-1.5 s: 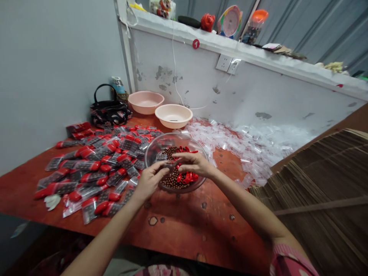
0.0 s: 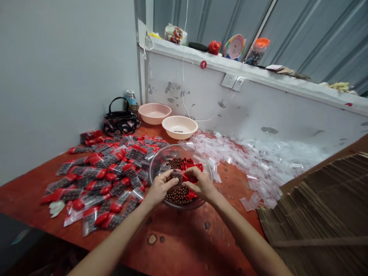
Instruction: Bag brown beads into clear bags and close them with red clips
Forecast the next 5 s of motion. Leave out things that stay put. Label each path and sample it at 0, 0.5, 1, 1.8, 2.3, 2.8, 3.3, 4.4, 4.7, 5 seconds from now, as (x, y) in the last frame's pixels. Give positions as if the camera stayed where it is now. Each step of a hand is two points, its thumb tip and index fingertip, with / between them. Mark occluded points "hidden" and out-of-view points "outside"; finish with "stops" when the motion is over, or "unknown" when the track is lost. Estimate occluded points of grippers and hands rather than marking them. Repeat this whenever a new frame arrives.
clear packet of brown beads: (177, 177) (176, 179) (177, 177) (175, 181) (174, 180) (178, 185) (176, 182) (174, 184) (169, 170) (161, 164)
red clip: (186, 176) (183, 177) (188, 171) (181, 178) (179, 176) (184, 178) (180, 178) (180, 183) (174, 169) (167, 160)
left hand: (179, 179)/(181, 171) (180, 182)/(184, 172) (176, 179)/(179, 171) (174, 183)/(178, 174) (174, 183)/(178, 174) (176, 187)/(179, 179) (177, 186)/(181, 178) (174, 188)/(179, 179) (170, 174)/(176, 166) (163, 164)/(167, 157)
right hand: (184, 184)/(184, 176) (188, 180)/(181, 173) (194, 170)/(188, 166) (184, 182)/(182, 177) (186, 177)/(177, 171) (187, 186)/(184, 175) (185, 182)/(184, 174) (183, 181)/(180, 176) (176, 169)/(173, 169) (168, 157)/(163, 158)

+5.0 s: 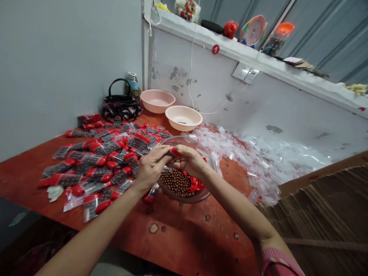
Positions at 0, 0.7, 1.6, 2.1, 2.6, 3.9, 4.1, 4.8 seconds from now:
clear packet of brown beads: (169, 161) (168, 160) (170, 163) (172, 165) (171, 167) (170, 169) (170, 168) (173, 171)
left hand: (171, 156)/(175, 149) (145, 149)/(146, 140) (172, 166)/(172, 157) (173, 168)/(175, 159) (174, 171)/(177, 163) (171, 174)/(175, 166) (173, 174)/(176, 165) (174, 175)/(179, 167)
right hand: (177, 149)/(171, 150) (172, 162)/(169, 156) (188, 165)/(186, 165) (181, 169)/(180, 167) (186, 163)/(186, 152) (182, 163)/(179, 162) (178, 167)/(176, 163) (183, 170)/(178, 161)

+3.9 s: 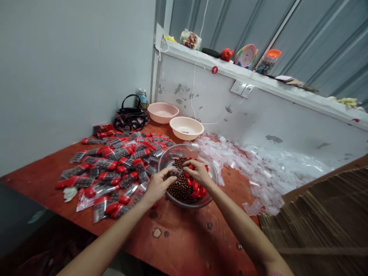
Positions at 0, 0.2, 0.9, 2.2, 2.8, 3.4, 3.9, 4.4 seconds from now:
clear packet of brown beads: (174, 172) (174, 172) (177, 174) (177, 174) (182, 178) (179, 175) (175, 170) (171, 171)
red clip: hidden hidden (185, 169) (182, 169) (188, 177) (182, 170) (177, 165) (174, 166)
left hand: (175, 177)/(178, 170) (176, 177)/(180, 170) (178, 178)/(182, 171) (179, 176)/(181, 168) (181, 181)/(186, 174) (179, 175)/(182, 167) (171, 168)/(174, 162) (172, 170)/(174, 163)
right hand: (184, 168)/(182, 167) (181, 170)/(180, 166) (186, 172)/(181, 164) (193, 170)/(191, 169) (192, 170)/(182, 169) (187, 163)/(175, 169) (186, 161)/(175, 165) (176, 165)/(171, 168)

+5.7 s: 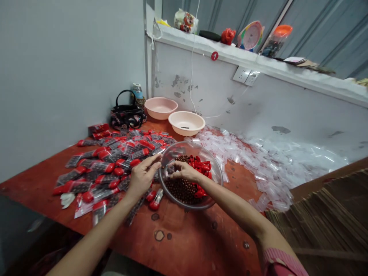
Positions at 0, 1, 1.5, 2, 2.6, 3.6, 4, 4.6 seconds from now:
clear packet of brown beads: (170, 169) (182, 169) (181, 169) (181, 171) (183, 169) (181, 169) (182, 174) (184, 173)
left hand: (159, 164)/(161, 155) (187, 173)/(185, 167) (186, 176)/(186, 164) (186, 175)/(187, 165) (185, 172)/(186, 166) (184, 170)/(186, 166) (185, 176)/(188, 168) (186, 176)/(189, 169)
right hand: (171, 178)/(167, 168) (191, 182)/(188, 181) (191, 171)/(187, 170) (190, 166)/(183, 161) (191, 172)/(193, 173) (188, 176)/(185, 167) (192, 173)/(184, 165) (194, 176)/(188, 165)

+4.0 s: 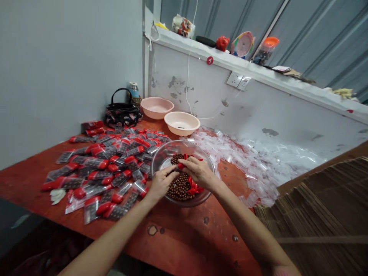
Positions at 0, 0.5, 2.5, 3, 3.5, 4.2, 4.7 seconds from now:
small clear plastic packet: hidden hidden hidden (215, 215) (217, 217) (219, 216) (206, 216)
small clear plastic packet: hidden hidden hidden (216, 191) (217, 190) (221, 202) (219, 203)
right hand: (185, 168)/(177, 160) (187, 171)/(181, 161) (230, 188)/(240, 188) (225, 193)/(224, 188) (213, 192)/(217, 188) (221, 226)/(222, 219) (218, 205)/(221, 200)

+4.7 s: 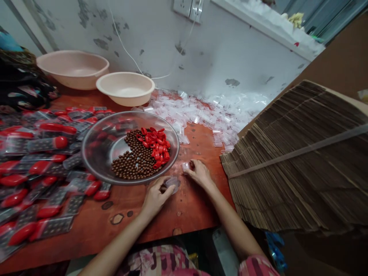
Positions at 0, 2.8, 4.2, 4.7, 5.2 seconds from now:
clear bowl of beads and red clips: (131, 147) (136, 148) stops
small clear plastic packet: (172, 185) hidden hidden (112, 145) (109, 137)
left hand: (172, 185)/(172, 178) (122, 173)/(96, 162) (115, 166)/(92, 151) (108, 166)/(88, 150) unknown
right hand: (186, 169)/(189, 162) (120, 175)/(102, 168) (115, 166)/(100, 157) (116, 157)/(111, 139) (116, 151)/(110, 132)

